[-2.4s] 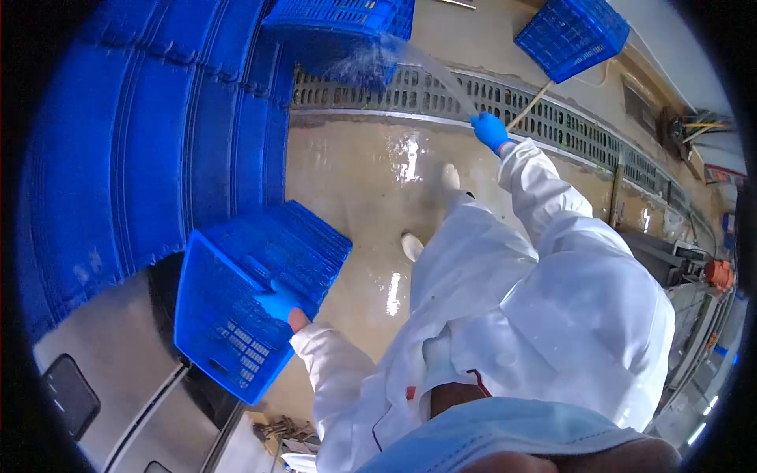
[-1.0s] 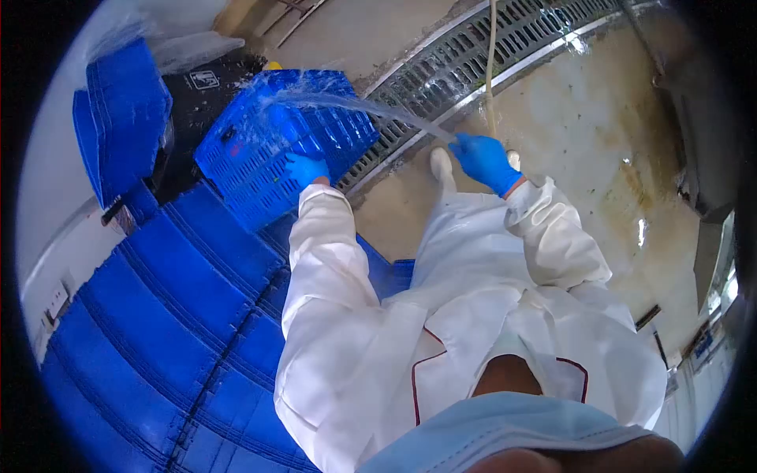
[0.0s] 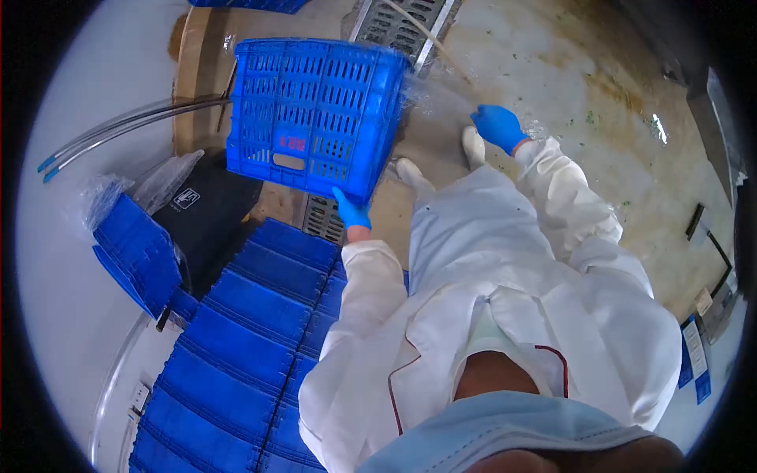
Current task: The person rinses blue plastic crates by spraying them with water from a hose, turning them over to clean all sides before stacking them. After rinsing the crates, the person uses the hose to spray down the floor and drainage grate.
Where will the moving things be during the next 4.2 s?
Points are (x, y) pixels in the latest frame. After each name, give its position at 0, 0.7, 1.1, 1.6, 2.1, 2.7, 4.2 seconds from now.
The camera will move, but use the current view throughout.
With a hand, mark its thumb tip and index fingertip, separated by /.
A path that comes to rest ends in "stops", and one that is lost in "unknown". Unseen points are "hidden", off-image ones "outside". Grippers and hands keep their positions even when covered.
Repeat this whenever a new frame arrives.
blue perforated crate with red marking: (317, 116) (305, 44) stops
beige water hose: (440, 50) (449, 46) (466, 107) (444, 126) (441, 156) (427, 150) (480, 122)
left hand: (334, 188)/(347, 178) (402, 164)/(398, 168) (378, 268)/(379, 271) (416, 298)/(412, 299) (401, 290)/(398, 290) (410, 287)/(406, 286) (409, 284)/(403, 283)
right hand: (474, 117)/(481, 118) (453, 55)/(459, 55) (475, 109)/(486, 104) (446, 131)/(459, 121) (439, 165)/(453, 155) (425, 157)/(442, 149) (481, 129)/(486, 124)

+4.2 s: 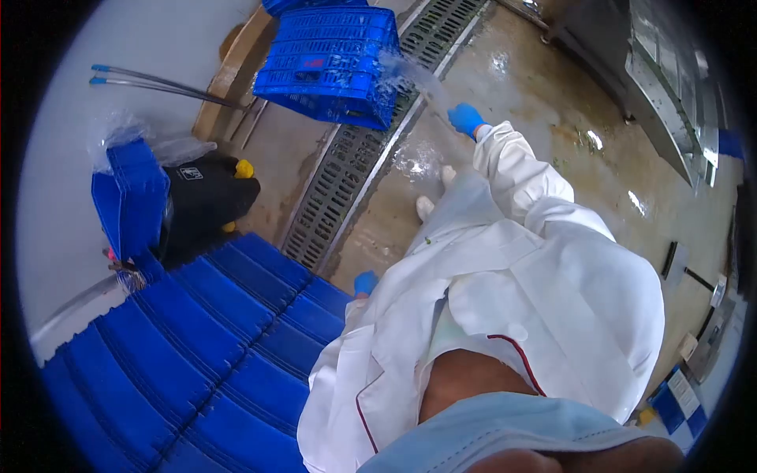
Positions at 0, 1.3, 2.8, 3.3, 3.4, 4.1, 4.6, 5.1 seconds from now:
blue perforated crate with red marking: (329, 66) (349, 57) stops
beige water hose: (447, 114) (456, 55) (463, 28) (468, 41) (471, 40) (462, 46) (463, 52) (435, 22)
left hand: (379, 277)/(374, 277) (393, 64)/(369, 50) (402, 162)/(394, 162) (400, 189)/(393, 191) (401, 188)/(394, 189) (410, 161)/(404, 161) (417, 135)/(410, 134) (484, 43)/(481, 50)
right hand: (447, 116)/(452, 117) (463, 86)/(463, 89) (430, 36)/(431, 40) (463, 71)/(464, 73) (456, 65)/(456, 68) (453, 66)/(452, 68) (464, 75)/(463, 78) (463, 31)/(464, 34)

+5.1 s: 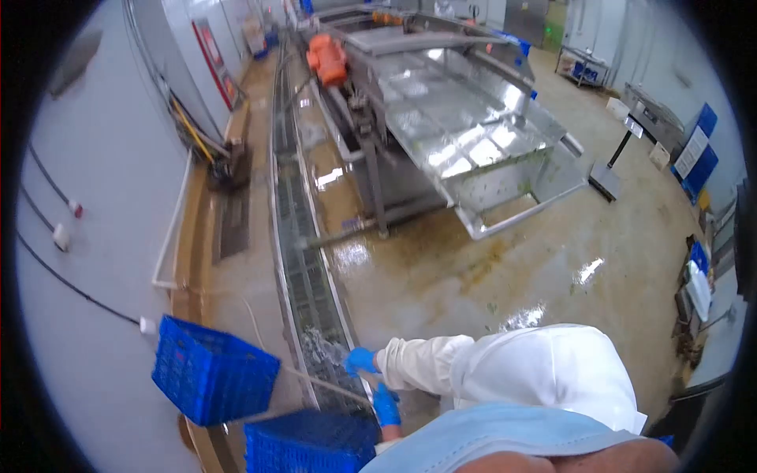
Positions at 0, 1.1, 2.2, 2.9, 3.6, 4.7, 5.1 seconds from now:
beige water hose: (331, 387) (373, 401) (331, 380) (330, 375) (325, 389) (322, 387) (298, 402)
left hand: (382, 380)/(386, 385) (349, 376)/(350, 376) outside (397, 460)/(395, 461) outside/(408, 472) outside (283, 464)/(286, 465)
right hand: (355, 372)/(357, 372) (358, 378)/(369, 386) (372, 403)/(378, 398) (363, 399)/(372, 397) (354, 429)/(367, 424) (362, 402)/(369, 398) (355, 410)/(367, 407)

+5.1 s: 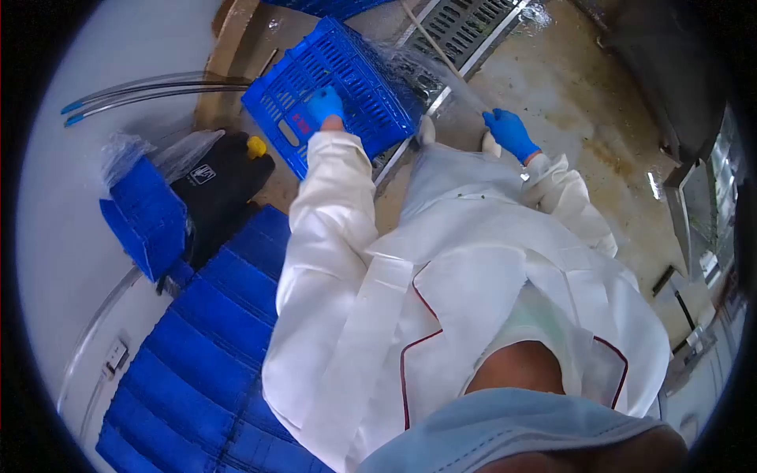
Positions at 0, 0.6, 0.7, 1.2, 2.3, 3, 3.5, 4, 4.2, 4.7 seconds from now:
blue perforated crate with red marking: (331, 95) (331, 95) (331, 95) (331, 95) (331, 95) (331, 95) (356, 95) (366, 89) (392, 88) (404, 82)
beige water hose: (435, 47) (412, 48) (410, 47) (426, 59) (450, 65) (499, 90) (517, 103) (526, 110) (528, 110) (529, 99)
left hand: (330, 89)/(328, 92) (329, 72)/(325, 74) (326, 70)/(323, 70) (314, 66)/(312, 66) (342, 22)/(339, 21) (443, 103)/(435, 89) (414, 107)/(374, 101) (395, 94)/(380, 92) (422, 59)/(405, 56) (420, 20)/(403, 21)
right hand: (483, 115)/(491, 124) (459, 112)/(465, 123) (455, 109)/(462, 121) (449, 109)/(459, 118) (450, 111)/(460, 120) (479, 123)/(481, 130) (507, 137)/(507, 141) (529, 152)/(528, 156) (523, 145)/(521, 147) (541, 136)/(540, 139)

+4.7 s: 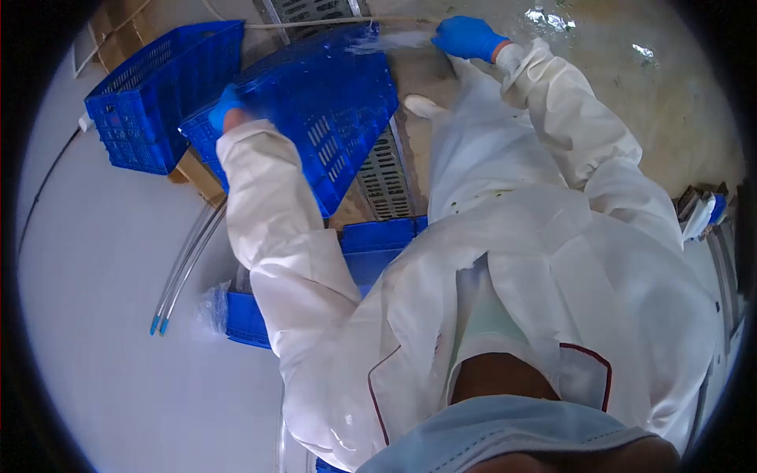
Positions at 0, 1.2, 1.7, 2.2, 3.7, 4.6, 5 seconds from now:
blue perforated crate with red marking: (302, 112) (288, 107) (286, 123) (297, 127) (283, 193) stops
beige water hose: (384, 19) (414, 35) (394, 63) (459, 67) (406, 97) (389, 103) (384, 104)
left hand: (235, 85)/(233, 96) (367, 119)/(320, 135) (345, 141)/(310, 150) (259, 213)/(248, 218) (385, 177)/(386, 176) (390, 176)/(393, 176) (391, 175)/(396, 177)
right hand: (440, 39)/(447, 38) (451, 72)/(458, 75) (419, 88)/(431, 84) (473, 75)/(482, 73) (375, 152)/(381, 147) (349, 152)/(357, 150) (344, 150)/(352, 147)

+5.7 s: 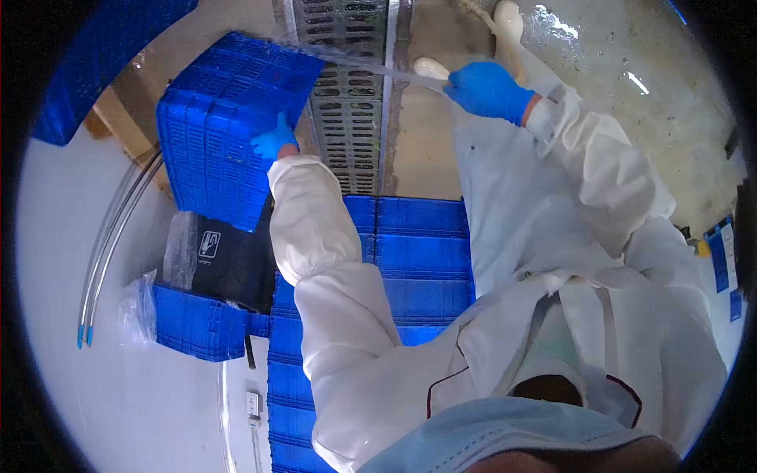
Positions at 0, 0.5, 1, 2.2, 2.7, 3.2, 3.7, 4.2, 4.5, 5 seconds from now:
blue perforated crate with red marking: (234, 124) (271, 50) outside (278, 31) (252, 39) (245, 51) (224, 105) (291, 176) (267, 117) (258, 143)
beige water hose: (479, 14) (522, 10) (590, 29) (515, 0) (557, 12) outside (484, 10) (493, 25) (529, 27) outside
left hand: (279, 117)/(252, 143) (279, 57)/(254, 68) (371, 46)/(314, 52) (358, 145)/(351, 143) (387, 133)/(373, 126) (403, 131)/(388, 128) (366, 156)/(330, 163) (284, 239)/(276, 234) (140, 234)/(140, 237) (122, 149)/(117, 211)
right hand: (449, 89)/(462, 89) (486, 57)/(494, 60) (532, 44)/(537, 51) (533, 16)/(532, 19) (421, 76)/(439, 93) outside (393, 118)/(419, 115) (490, 134)/(502, 128) (494, 118)/(504, 113) outside

